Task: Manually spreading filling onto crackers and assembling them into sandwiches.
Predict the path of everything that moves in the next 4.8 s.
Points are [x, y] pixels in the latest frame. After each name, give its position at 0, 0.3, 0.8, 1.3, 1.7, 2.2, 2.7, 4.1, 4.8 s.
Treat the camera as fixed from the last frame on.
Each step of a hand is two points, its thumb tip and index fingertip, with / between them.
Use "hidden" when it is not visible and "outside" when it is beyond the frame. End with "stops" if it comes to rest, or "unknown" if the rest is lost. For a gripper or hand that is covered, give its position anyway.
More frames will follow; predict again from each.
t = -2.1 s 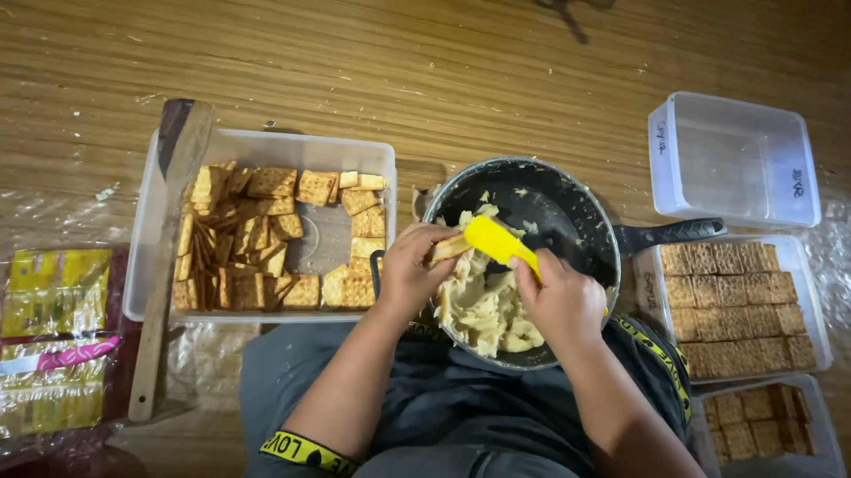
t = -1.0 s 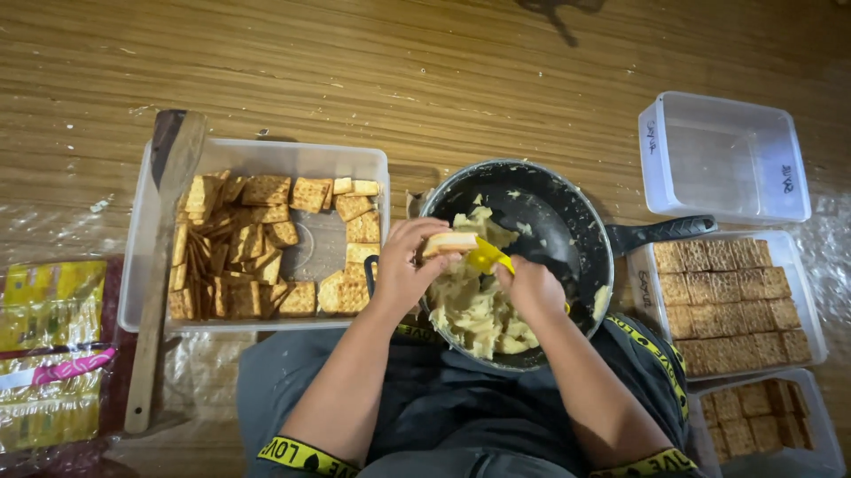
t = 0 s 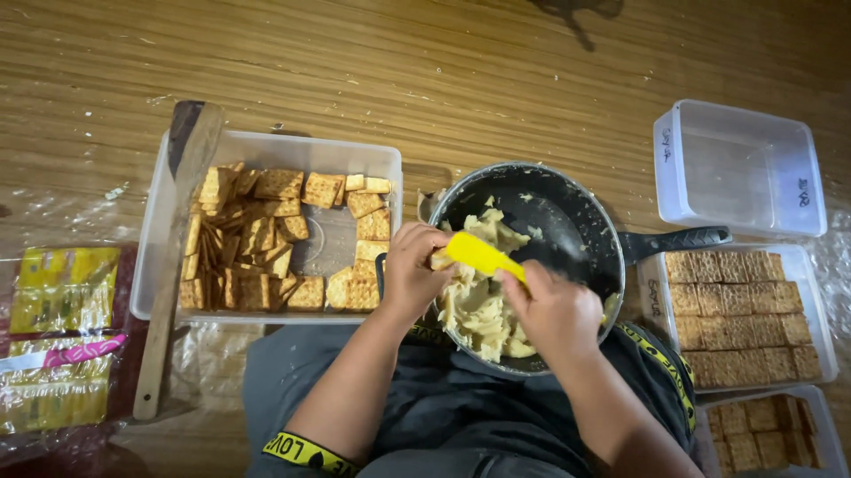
yellow spatula: [488, 259] [499, 254] [497, 263] [504, 250] [535, 242] [503, 246] [529, 241] [525, 250] [757, 301]
filled cracker sandwich: [443, 258] [451, 244] [451, 259] [458, 246] [463, 250] [451, 247] [464, 250] [457, 248] [697, 305]
left hand: [459, 260]/[452, 243] [461, 249]/[452, 232] [468, 263]/[467, 247] [469, 251]/[452, 238] [475, 266]/[460, 236] [461, 254]/[454, 239] [472, 270]/[461, 242] [463, 262]/[458, 239] [467, 317]/[458, 284]
right hand: [501, 278]/[522, 274] [500, 270]/[519, 276] [508, 279]/[528, 275] [511, 266]/[527, 272] [539, 260]/[559, 259] [515, 261]/[535, 263] [538, 260]/[552, 265] [533, 267]/[550, 269] [711, 320]/[719, 304]

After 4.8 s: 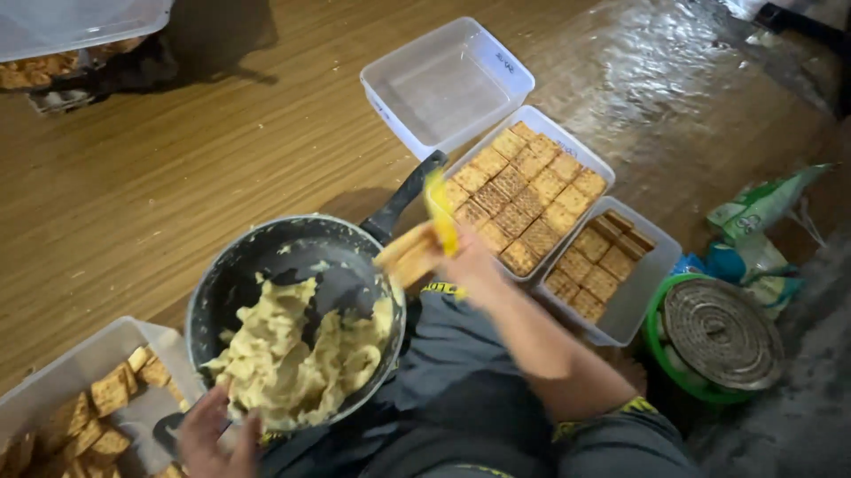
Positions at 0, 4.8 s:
left hand: [256, 416]/[223, 399] outside

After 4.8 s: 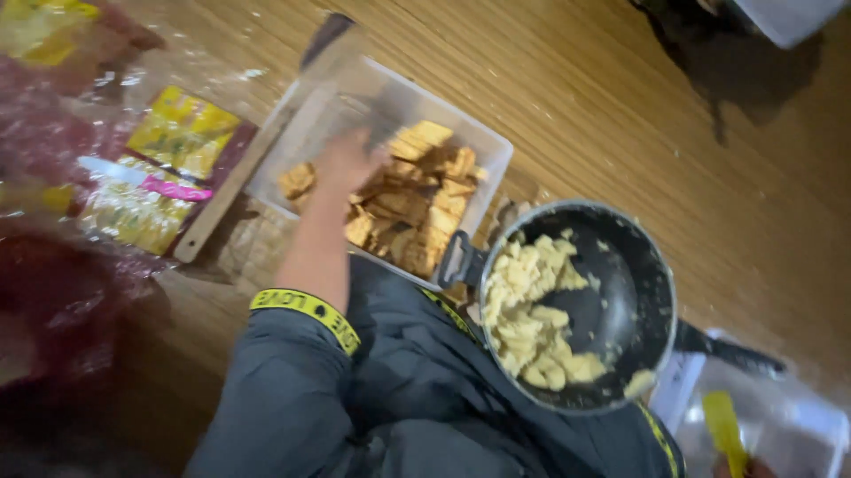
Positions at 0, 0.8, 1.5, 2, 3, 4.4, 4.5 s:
yellow spatula: hidden [600, 271] [574, 274] [553, 277] [605, 284] [569, 341] [569, 341]
square cracker: hidden hidden hidden [491, 153] [581, 261] [568, 262] [562, 283]
left hand: [384, 155]/[368, 143] [357, 167]/[342, 165] [346, 144]/[336, 152] [465, 146]/[468, 158] [553, 259]/[562, 247] [548, 257]/[565, 254] [555, 272]/[562, 270]

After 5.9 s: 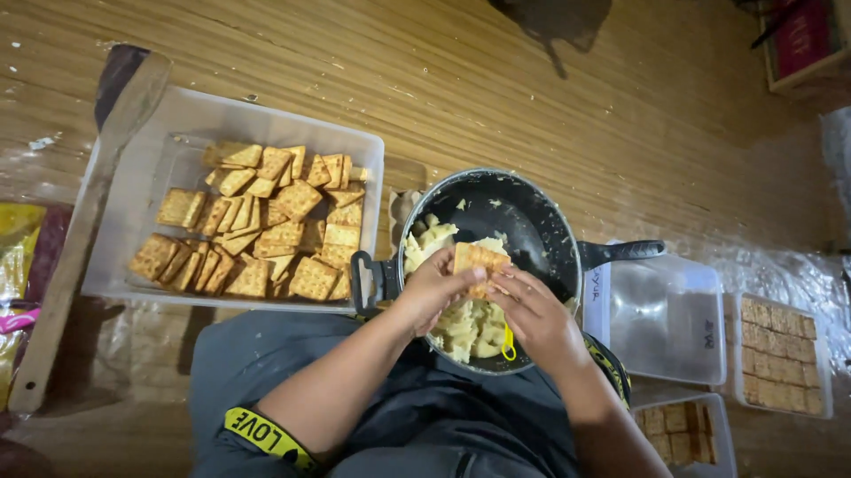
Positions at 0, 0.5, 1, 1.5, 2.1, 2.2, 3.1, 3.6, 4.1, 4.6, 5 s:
yellow spatula: [508, 337] [508, 337] [508, 337] [553, 259] [537, 274] [553, 269] [567, 271] [538, 277] [555, 277] [546, 296] [578, 278]
square cracker: [484, 262] [501, 274] [484, 258] [476, 267] [475, 263] [470, 258] [470, 251] [481, 264] [496, 271] [498, 290] [508, 279]
square cracker: [480, 268] [503, 291] [480, 265] [473, 258] [474, 252] [469, 248] [463, 253] [481, 274] [495, 283] [496, 302] [506, 291]
left hand: [475, 266]/[472, 251] [499, 310]/[498, 266] [482, 275]/[475, 250] [471, 277]/[478, 253] [476, 274]/[476, 245] [475, 269]/[472, 241] [479, 258]/[452, 226] [486, 281]/[465, 253] [490, 287]/[490, 258] [499, 307]/[496, 280] [502, 299]/[492, 255]
right hand: [506, 300]/[493, 291] [503, 312]/[523, 254] [530, 271]/[545, 250] [556, 297]/[563, 278] [541, 304]/[552, 292] [552, 299]/[564, 288] [570, 302]/[580, 292] [542, 310]/[557, 297] [548, 311]/[570, 295] [504, 315]/[544, 284] [521, 304]/[562, 277]

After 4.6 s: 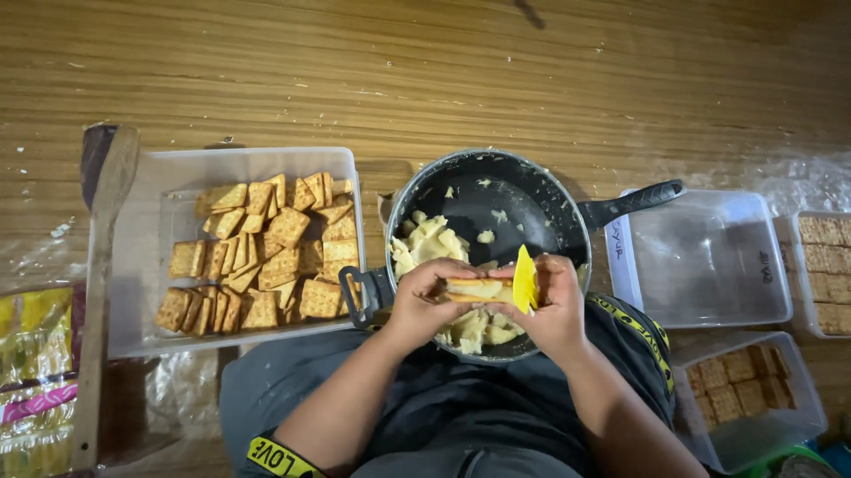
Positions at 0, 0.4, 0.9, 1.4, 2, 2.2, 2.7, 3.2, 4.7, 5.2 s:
yellow spatula: [525, 280] [551, 256] [521, 233] [485, 252] [502, 255] [490, 252] [514, 237] [520, 245] [487, 248] [482, 261]
square cracker: [476, 283] [483, 270] [467, 254] [433, 253] [443, 253] [437, 254] [450, 254] [460, 251] [420, 245] [421, 247]
square cracker: [476, 296] [484, 283] [468, 265] [436, 261] [445, 262] [439, 263] [452, 267] [461, 264] [413, 240] [415, 242]
left hand: [478, 301]/[469, 275] [480, 292]/[462, 249] [470, 274]/[457, 247] [449, 264]/[439, 242] [457, 268]/[446, 243] [452, 266]/[443, 244] [459, 274]/[449, 241] [459, 274]/[445, 240] [422, 252]/[414, 235] [422, 247]/[427, 245]
right hand: [490, 307]/[525, 266] [502, 293]/[541, 256] [505, 285]/[538, 242] [505, 273]/[518, 256] [514, 271]/[525, 260] [504, 270]/[519, 258] [475, 276]/[503, 247] [474, 275]/[507, 248] [499, 269]/[504, 256] [504, 278]/[495, 276]

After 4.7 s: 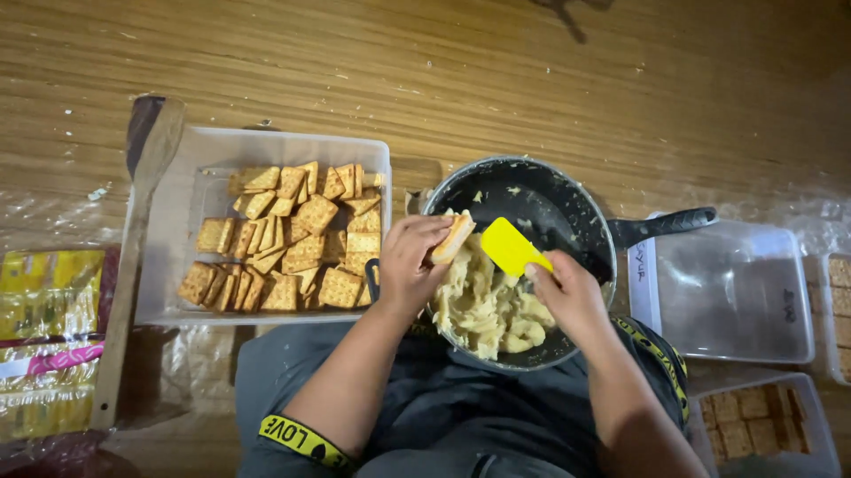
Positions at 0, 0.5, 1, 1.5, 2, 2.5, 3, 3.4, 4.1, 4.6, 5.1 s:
yellow spatula: [517, 252] [511, 265] [540, 248] [509, 266] [516, 262] [514, 265] [495, 280] [492, 287] [493, 289] [528, 260] [549, 247]
square cracker: [455, 242] [457, 244] [452, 234] [460, 259] [460, 255] [465, 245] [461, 240] [463, 243] [461, 244] [466, 249] [475, 249]
square cracker: [448, 236] [452, 238] [447, 228] [458, 264] [460, 260] [460, 240] [457, 235] [459, 238] [458, 237] [466, 259] [474, 258]
left hand: [456, 249]/[449, 232] [458, 243]/[463, 242] [457, 245]/[429, 215] [474, 264]/[476, 247] [471, 259]/[472, 245] [466, 250]/[467, 237] [462, 246]/[469, 237] [461, 248]/[465, 234] [465, 248]/[461, 233] [478, 267]/[470, 240] [478, 267]/[471, 240]
right hand: [527, 275]/[531, 262] [531, 284]/[521, 282] [553, 268]/[542, 268] [521, 281]/[539, 272] [527, 274]/[544, 268] [536, 283]/[528, 283] [519, 297]/[511, 303] [516, 301]/[508, 303] [521, 299]/[510, 297] [534, 278]/[546, 270] [530, 282]/[552, 264]

